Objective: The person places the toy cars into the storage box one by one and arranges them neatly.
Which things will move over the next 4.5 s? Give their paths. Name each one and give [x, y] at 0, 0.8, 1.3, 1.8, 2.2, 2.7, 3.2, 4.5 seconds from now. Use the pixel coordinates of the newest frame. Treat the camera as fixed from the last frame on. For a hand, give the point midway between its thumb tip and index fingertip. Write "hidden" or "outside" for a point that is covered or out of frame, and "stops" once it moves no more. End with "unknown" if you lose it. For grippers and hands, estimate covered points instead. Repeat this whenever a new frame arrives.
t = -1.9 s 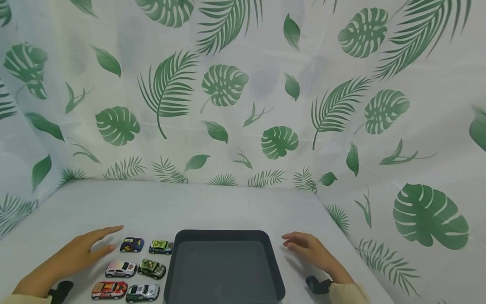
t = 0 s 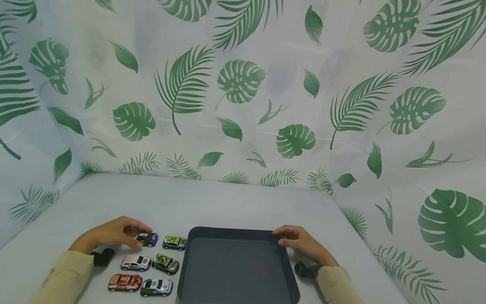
dark blue toy car: [147, 239] [147, 238] [149, 232] [150, 226] [153, 225] [158, 223] [163, 222] [182, 227]
left hand: [154, 238] [156, 237] [158, 232] [160, 226] [163, 224] [168, 223] [174, 222] [192, 227]

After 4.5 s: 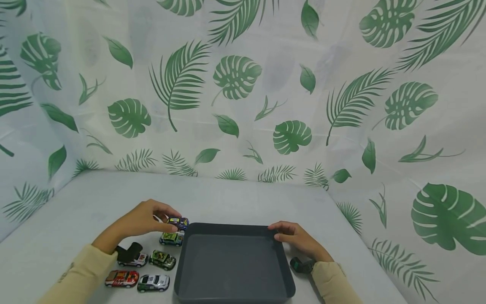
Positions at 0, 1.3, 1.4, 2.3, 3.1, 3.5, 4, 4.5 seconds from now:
dark blue toy car: [178, 224] [207, 230] [209, 230] [223, 229] [236, 233] [243, 234] [249, 235] [255, 236]
left hand: [188, 223] [216, 230] [218, 230] [232, 229] [244, 233] [249, 234] [256, 235] [262, 235]

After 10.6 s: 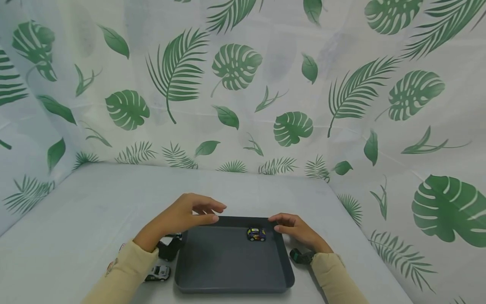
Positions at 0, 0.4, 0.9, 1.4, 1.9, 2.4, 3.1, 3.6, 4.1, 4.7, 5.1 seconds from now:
left hand: [231, 214] [217, 212] [205, 218] [192, 221] [184, 226] [169, 229] [151, 227] [142, 236] [142, 244] stops

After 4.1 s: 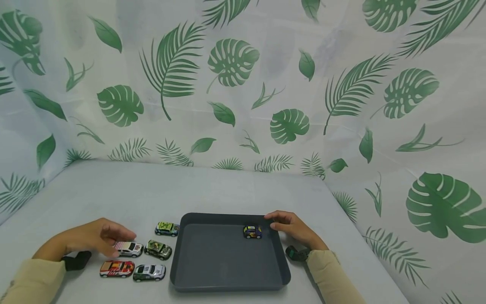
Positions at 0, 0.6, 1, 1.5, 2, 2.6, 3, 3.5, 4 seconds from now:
white and pink toy car: [128, 248] [128, 248] [128, 248] [127, 247] [126, 243] [124, 235] [128, 227] [135, 222] [144, 220]
left hand: [137, 244] [136, 246] [137, 245] [134, 244] [133, 241] [134, 233] [137, 226] [146, 221] [153, 219]

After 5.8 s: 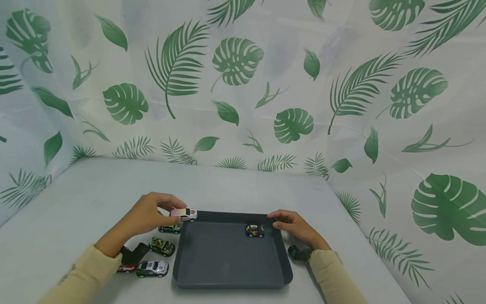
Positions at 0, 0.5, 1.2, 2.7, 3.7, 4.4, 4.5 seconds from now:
white and pink toy car: [183, 215] [196, 218] [214, 217] [241, 227] [255, 235] [257, 240] [258, 241]
left hand: [193, 215] [206, 217] [222, 216] [248, 226] [262, 236] [265, 240] [265, 241]

